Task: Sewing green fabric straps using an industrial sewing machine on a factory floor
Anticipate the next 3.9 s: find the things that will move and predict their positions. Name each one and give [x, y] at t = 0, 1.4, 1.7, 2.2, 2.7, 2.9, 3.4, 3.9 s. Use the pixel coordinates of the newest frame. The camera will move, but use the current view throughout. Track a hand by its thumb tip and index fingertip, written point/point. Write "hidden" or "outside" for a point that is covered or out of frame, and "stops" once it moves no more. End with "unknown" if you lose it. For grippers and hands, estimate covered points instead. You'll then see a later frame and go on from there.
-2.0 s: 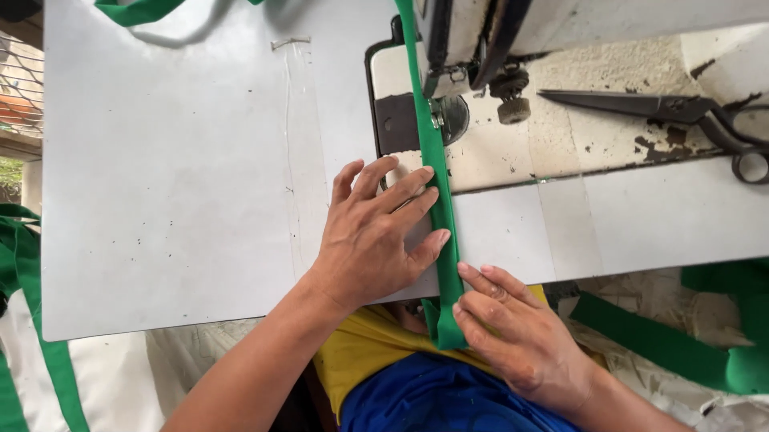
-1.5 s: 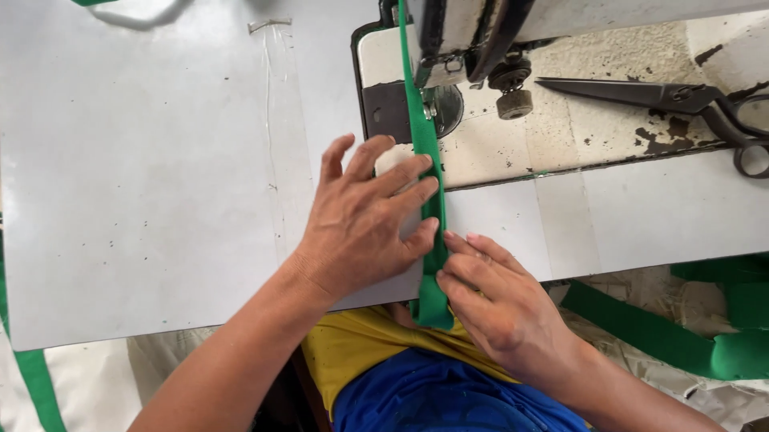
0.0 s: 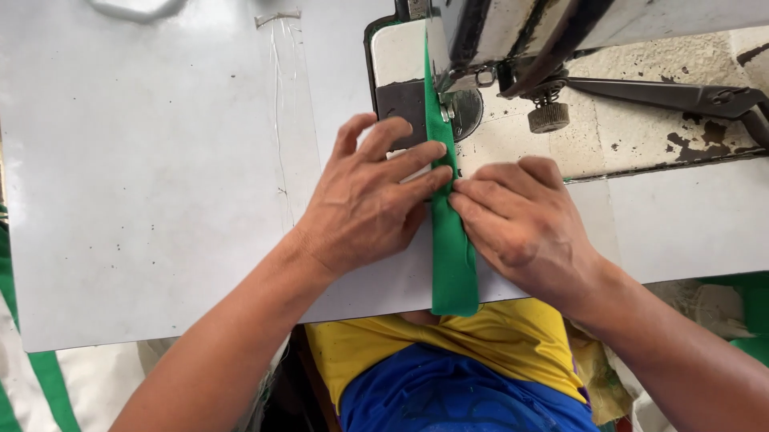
long green fabric strap: [445, 162] [462, 195] [458, 257] [441, 268] [465, 288] [463, 283] [464, 270] [458, 312]
left hand: [428, 191]/[443, 173] [406, 186]/[409, 183] outside/[443, 366] outside/[439, 408] outside outside outside outside
right hand: [454, 201]/[452, 199] [473, 334]/[471, 324] outside/[506, 393] [480, 392]/[466, 382] outside [489, 428]/outside outside outside

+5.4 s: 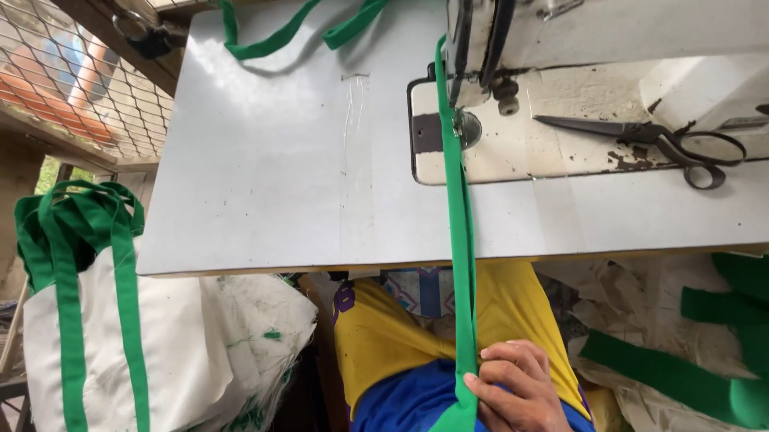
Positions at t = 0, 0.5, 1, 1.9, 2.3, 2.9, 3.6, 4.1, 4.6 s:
right hand: [470, 391]/[468, 381] [470, 387]/[469, 378] [460, 388]/[462, 363] [477, 371]/[472, 344] [484, 379]/[476, 392] [475, 396]/[468, 379] [473, 389]/[473, 384] [472, 384]/[473, 380] [477, 403]/[459, 374]

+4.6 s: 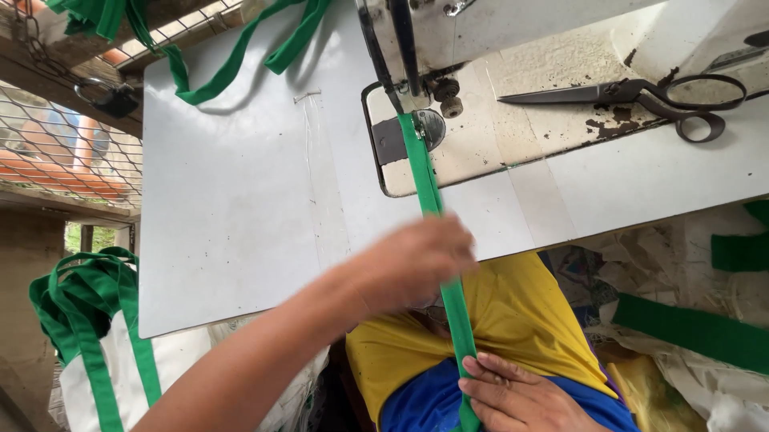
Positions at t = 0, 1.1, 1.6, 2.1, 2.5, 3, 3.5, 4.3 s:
long green fabric strap: [436, 228] [433, 221] [437, 224] [434, 213] [423, 194] [425, 188] [426, 179] [424, 168]
left hand: [457, 277]/[454, 278] [428, 171]/[411, 183] [438, 212]/[426, 181] [440, 228]/[431, 190] [430, 206]/[423, 172] [434, 209]/[426, 178] [443, 226]/[431, 194] [433, 196]/[426, 179]
right hand: [482, 420]/[461, 390] [470, 423]/[450, 388] [484, 414]/[463, 381] [483, 416]/[461, 384] [461, 373]/[450, 364] [455, 338]/[449, 331] [469, 310]/[452, 300] [456, 248]/[442, 248]

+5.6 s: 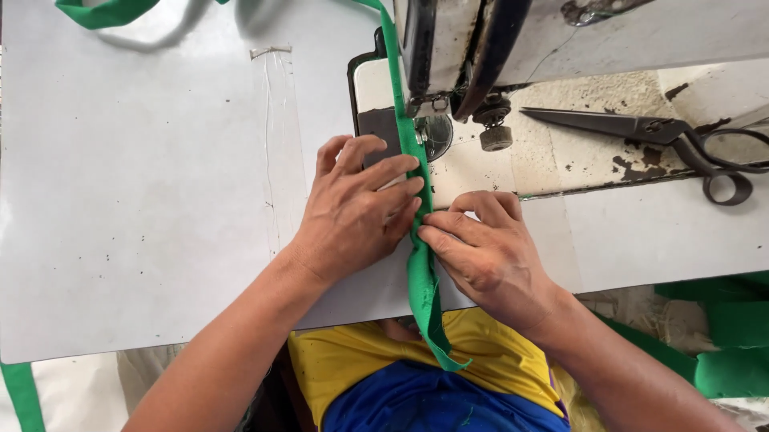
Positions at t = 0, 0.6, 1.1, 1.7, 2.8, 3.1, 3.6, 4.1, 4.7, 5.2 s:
long green fabric strap: [413, 156] [412, 135] [406, 140] [404, 146] [404, 151] [406, 154] stops
left hand: [417, 191]/[417, 185] [413, 146]/[411, 134] [405, 227]/[399, 223] [422, 289]/[417, 277] [415, 301]/[403, 325] [422, 301]/[404, 324] [399, 308]/[394, 337] [404, 326]/[407, 340] [413, 327]/[408, 340] [418, 329]/[416, 338]
right hand: [427, 227]/[420, 227] [419, 169]/[416, 167] [450, 248]/[453, 223] [471, 303]/[458, 299] [432, 312]/[440, 325] [433, 314]/[440, 332] [429, 311]/[436, 321] [425, 314]/[432, 327] [442, 326]/[411, 320] [432, 330]/[423, 307]

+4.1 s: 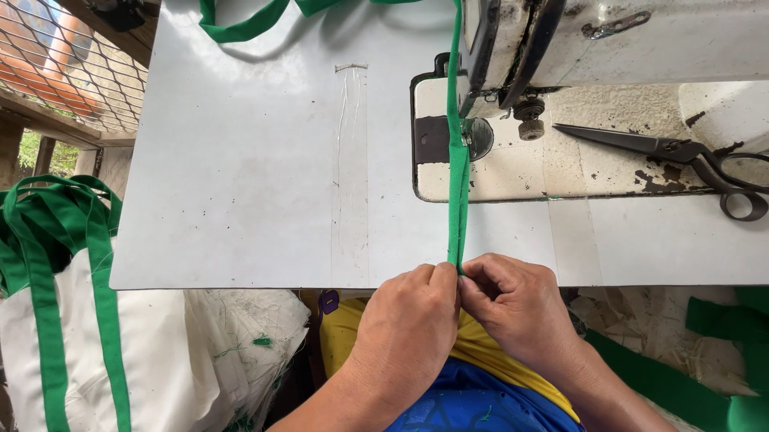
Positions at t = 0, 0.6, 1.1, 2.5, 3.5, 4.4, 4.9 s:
left hand: [440, 290]/[443, 301] [450, 286]/[446, 295] [455, 284]/[452, 296] [469, 187]/[450, 208] [459, 224]/[456, 189] [463, 217]/[458, 190] [461, 212]/[458, 186]
right hand: [461, 279]/[465, 292] [474, 290]/[448, 284] [467, 285]/[459, 271] [486, 277]/[469, 281] [479, 279]/[464, 273] [467, 260]/[460, 249] [469, 241]/[467, 235]

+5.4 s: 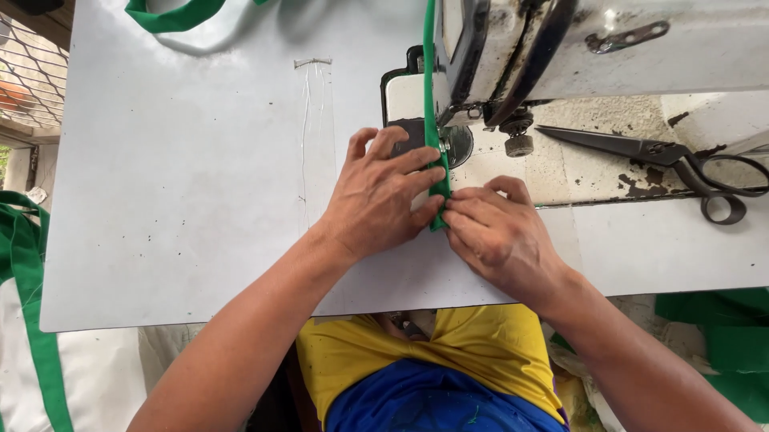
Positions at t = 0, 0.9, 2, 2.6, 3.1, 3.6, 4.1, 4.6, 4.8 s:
long green fabric strap: [430, 114] [429, 104] [424, 88] [425, 92] [430, 104] [426, 84] [419, 53] [406, 30] [404, 22]
left hand: [440, 197]/[442, 176] [440, 207]/[442, 195] [436, 201]/[446, 187] [434, 207]/[444, 190] [429, 212]/[443, 194] [428, 178]/[442, 163] [420, 150]/[442, 135] stops
right hand: [443, 225]/[447, 220] [445, 210]/[452, 203] [447, 221]/[441, 195] [451, 237]/[445, 196] [446, 267]/[447, 201] [441, 242]/[450, 169] [454, 226]/[474, 168] [450, 226]/[472, 177] [450, 225]/[471, 179]

